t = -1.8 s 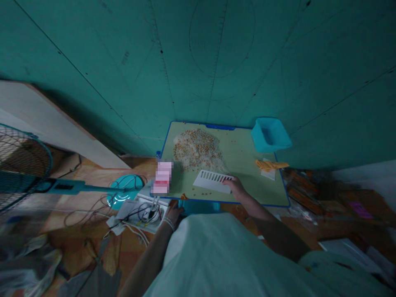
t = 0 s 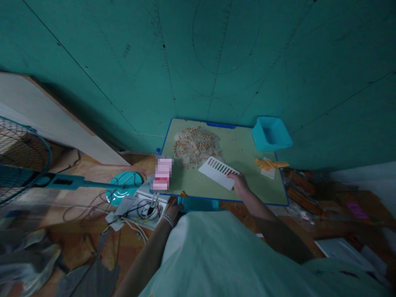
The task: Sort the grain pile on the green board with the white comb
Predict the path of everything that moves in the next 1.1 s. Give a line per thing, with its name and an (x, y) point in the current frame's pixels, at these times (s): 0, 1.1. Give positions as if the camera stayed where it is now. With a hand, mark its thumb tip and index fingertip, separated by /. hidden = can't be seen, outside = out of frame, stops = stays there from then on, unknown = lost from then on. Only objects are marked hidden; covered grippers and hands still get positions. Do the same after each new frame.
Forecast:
white slotted comb: (218, 172) (211, 169)
right hand: (227, 176)/(227, 173) (221, 171)/(220, 170)

